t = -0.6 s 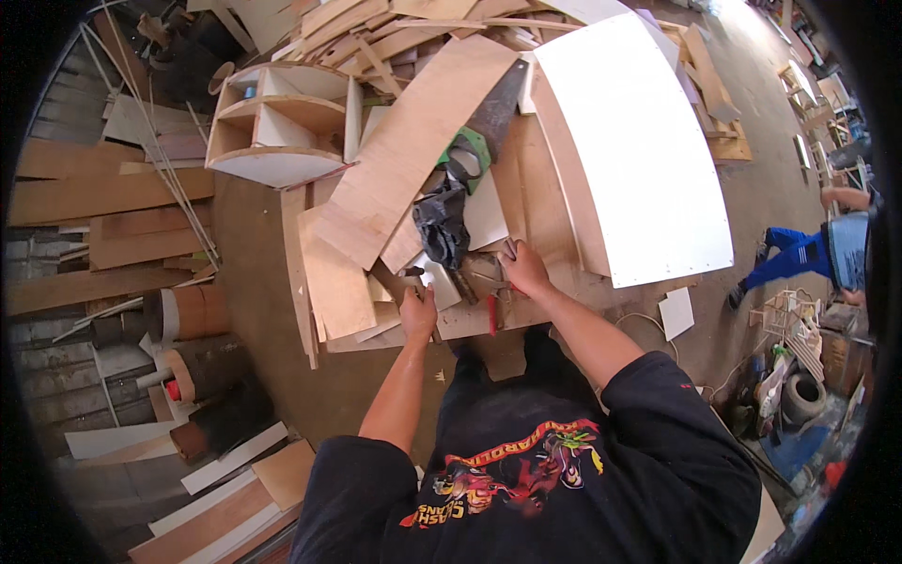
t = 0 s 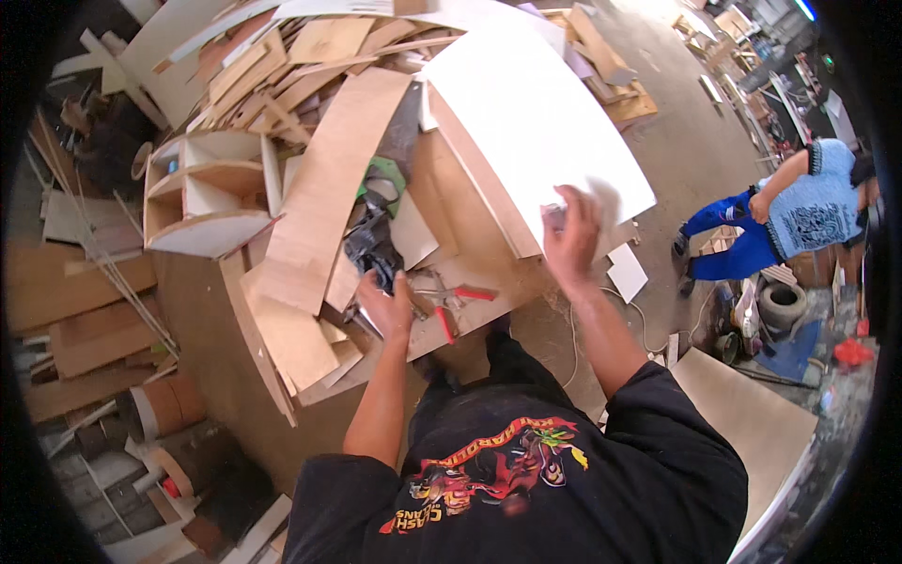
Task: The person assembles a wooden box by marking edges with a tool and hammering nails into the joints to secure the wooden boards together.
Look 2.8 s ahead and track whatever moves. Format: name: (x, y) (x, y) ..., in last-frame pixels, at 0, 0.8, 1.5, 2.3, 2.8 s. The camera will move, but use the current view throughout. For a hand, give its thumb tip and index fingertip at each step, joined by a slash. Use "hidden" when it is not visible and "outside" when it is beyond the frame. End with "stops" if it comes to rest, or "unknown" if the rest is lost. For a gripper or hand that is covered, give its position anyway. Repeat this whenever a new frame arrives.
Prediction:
hammer with wooden handle: (398, 334) (452, 338) stops
small metal hand plane: (555, 217) (608, 216) (591, 213) (564, 237) (549, 245)
left hand: (400, 276)/(373, 272) (613, 185)/(614, 160) (616, 181)/(618, 151) stops
right hand: (544, 211)/(557, 192) (601, 224)/(612, 214) (579, 223)/(592, 213) (564, 237)/(570, 236) (553, 243)/(552, 239)

